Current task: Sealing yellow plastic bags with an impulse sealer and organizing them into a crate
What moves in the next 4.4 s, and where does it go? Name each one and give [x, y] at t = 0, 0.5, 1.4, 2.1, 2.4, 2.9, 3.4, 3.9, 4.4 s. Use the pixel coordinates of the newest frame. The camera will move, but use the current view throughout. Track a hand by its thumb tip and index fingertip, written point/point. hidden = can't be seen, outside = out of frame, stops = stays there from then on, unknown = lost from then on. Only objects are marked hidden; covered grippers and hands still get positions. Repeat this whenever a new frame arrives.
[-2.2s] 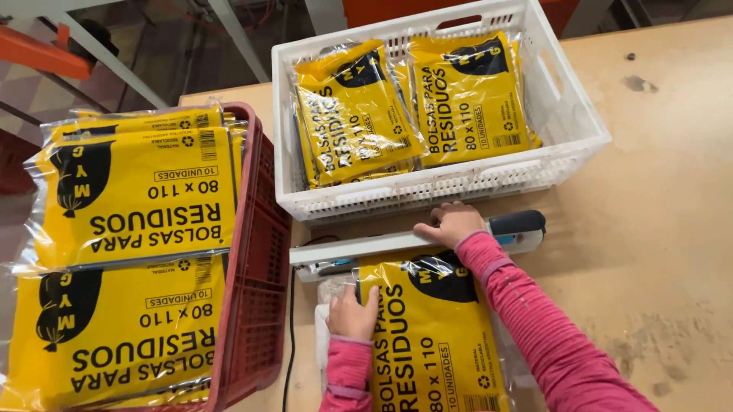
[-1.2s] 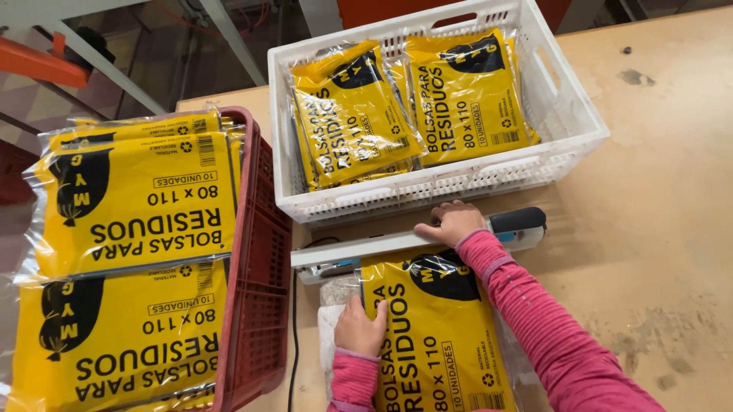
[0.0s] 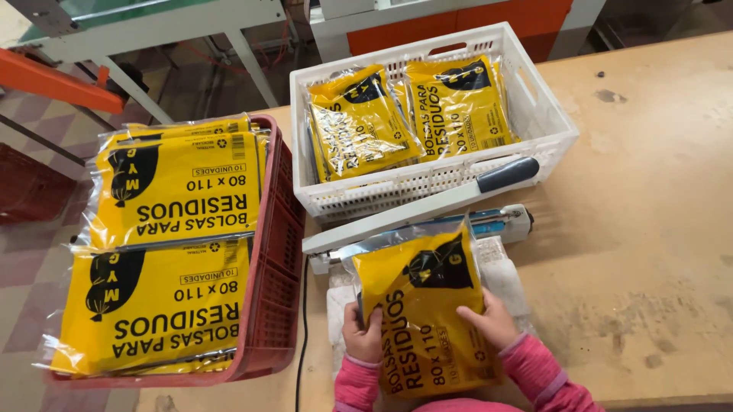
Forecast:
yellow pack of trash bags: [426, 311] [433, 307] [457, 111] stops
yellow pack of trash bags: [175, 188] [175, 188] [185, 192] [193, 158] [399, 271] [439, 318] stops
left hand: [376, 309]/[369, 309] [342, 268]/[345, 276] [168, 223]/[173, 242] [191, 204]/[166, 193] [348, 293]/[335, 289] [372, 260]/[372, 264] [360, 254]/[356, 256] [364, 261]/[358, 263] [364, 264]/[357, 266]
right hand: [457, 309]/[460, 290] [476, 310]/[478, 286] [523, 128]/[534, 108] [445, 272]/[443, 248] [448, 272]/[448, 247] [461, 248]/[469, 246] [468, 239]/[470, 240] [471, 235]/[469, 235] [473, 238]/[470, 227]

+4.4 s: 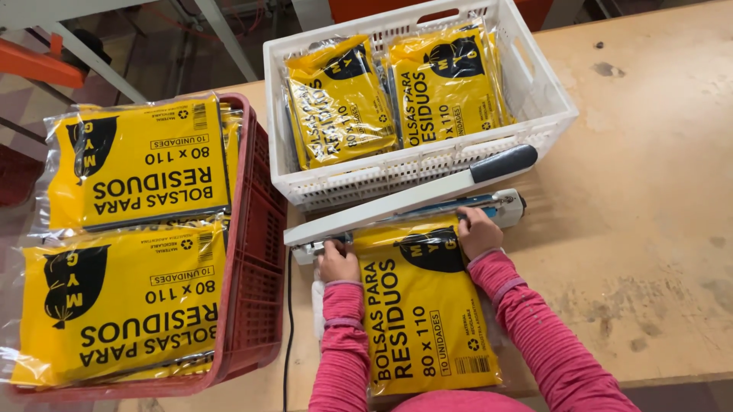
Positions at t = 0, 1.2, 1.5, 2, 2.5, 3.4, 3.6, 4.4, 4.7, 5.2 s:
impulse sealer arm with black handle: [411, 197] [409, 204] [405, 213] [405, 214] [406, 214] [408, 208] [408, 199] [414, 204] stops
yellow pack of trash bags: [426, 303] [428, 304] [426, 306] [423, 305] [420, 309] [427, 300] [427, 297] [424, 308] [419, 310] [435, 163]
left hand: [348, 248]/[341, 252] [348, 246]/[340, 248] [348, 246]/[341, 249] [369, 266]/[350, 262] [375, 270]/[354, 274] [384, 270]/[356, 266] [382, 272]/[363, 273] [338, 268]/[342, 272] [338, 270]/[338, 274] [267, 312]/[259, 302]
right hand: [461, 220]/[458, 209] [397, 188]/[416, 193] [403, 198]/[416, 200] [400, 201]/[417, 202] [400, 202]/[418, 203] [414, 176]/[417, 187] [418, 188]/[416, 185] [460, 302]/[462, 278] [453, 317]/[460, 285] [487, 168]/[494, 169]

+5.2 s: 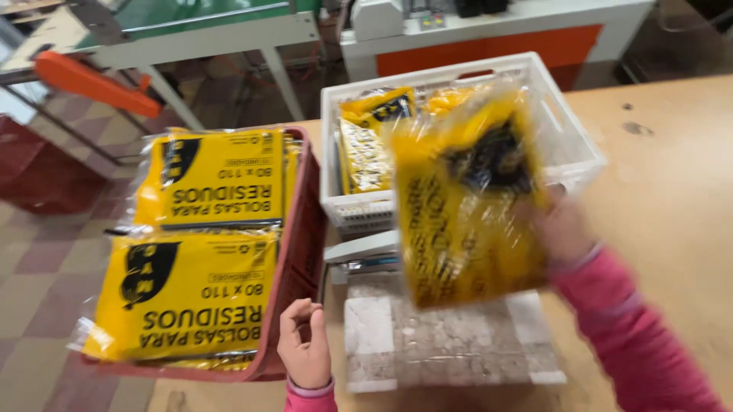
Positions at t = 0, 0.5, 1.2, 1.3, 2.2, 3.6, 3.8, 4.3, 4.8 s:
impulse sealer arm with black handle: [384, 244] [384, 244] [384, 244] [384, 244] [384, 244] [384, 244] [384, 244] [384, 244] [462, 212]
yellow pack of trash bags: [470, 200] [471, 132] stops
yellow pack of trash bags: [213, 180] [213, 180] [213, 177] [208, 184] [444, 329] [456, 344] stops
left hand: [313, 312]/[308, 302] [256, 241]/[247, 233] [218, 202]/[211, 213] [207, 196]/[201, 199] [391, 326]/[389, 321] [383, 277]/[379, 276] stops
right hand: [520, 205]/[526, 207] [532, 110]/[548, 92] [514, 345]/[506, 339] [503, 350]/[493, 344] [490, 301]/[494, 276] [493, 262]/[493, 259] [494, 261]/[501, 258] [491, 258]/[487, 253] [457, 216]/[461, 214]

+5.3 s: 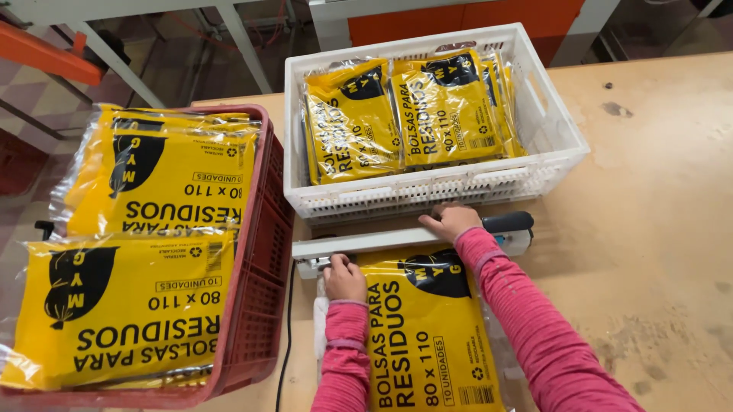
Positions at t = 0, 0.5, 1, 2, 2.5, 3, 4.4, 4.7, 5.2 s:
impulse sealer arm with black handle: [412, 237] [412, 234] [411, 234] [410, 236] [425, 225] stops
yellow pack of trash bags: [426, 332] [424, 339] [422, 340] [426, 334] [428, 322] [399, 256] [368, 124] stops
yellow pack of trash bags: [121, 309] [121, 309] [121, 309] [121, 309] [121, 309] [121, 309] [133, 315] [35, 350] [370, 332]
left hand: [351, 266]/[346, 263] [369, 285]/[356, 290] [377, 291]/[355, 290] [382, 292]/[358, 295] [377, 297]/[366, 298] [318, 352]/[299, 339] [70, 286]/[98, 268] [57, 293]/[64, 319] [283, 387]/[209, 382]
right hand: [419, 217]/[436, 223] [413, 224]/[434, 225] [412, 225]/[433, 225] [413, 224]/[432, 226] [444, 264]/[449, 250] [447, 286]/[447, 274] [364, 329]/[359, 323] [269, 371]/[273, 311] [420, 345]/[424, 315]

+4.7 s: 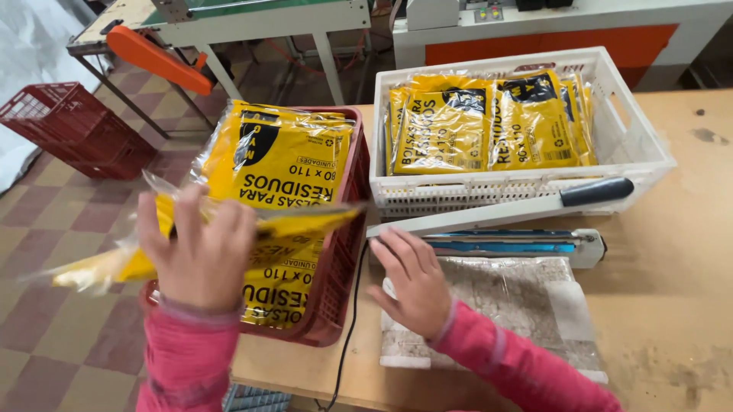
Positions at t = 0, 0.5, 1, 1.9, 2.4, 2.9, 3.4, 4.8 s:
yellow pack of trash bags: [218, 235] [436, 299] [486, 332] stops
left hand: [230, 201]/[236, 217] [377, 304]/[323, 285] [433, 271]/[427, 270] [540, 339]/[540, 303] [539, 344]/[540, 303] [472, 286]/[479, 267] [416, 256]/[410, 257] [417, 256]/[409, 260]
right hand: [367, 288]/[373, 242] [486, 312]/[491, 287] [526, 286]/[533, 284] [533, 249]/[529, 253] [528, 231]/[536, 239] [523, 244]/[529, 242] [525, 252]/[534, 256] [507, 216]/[510, 215]

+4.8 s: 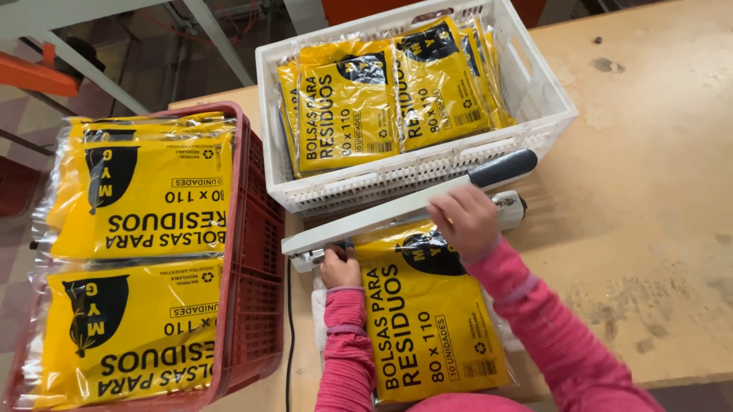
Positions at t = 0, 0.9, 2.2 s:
impulse sealer arm with black handle: [410, 204] [406, 218] [407, 220]
left hand: [351, 250]/[343, 257] [374, 268]/[352, 268] [383, 277]/[357, 278]
right hand: [425, 205]/[428, 203] [403, 208]/[423, 207] [405, 207]/[421, 196]

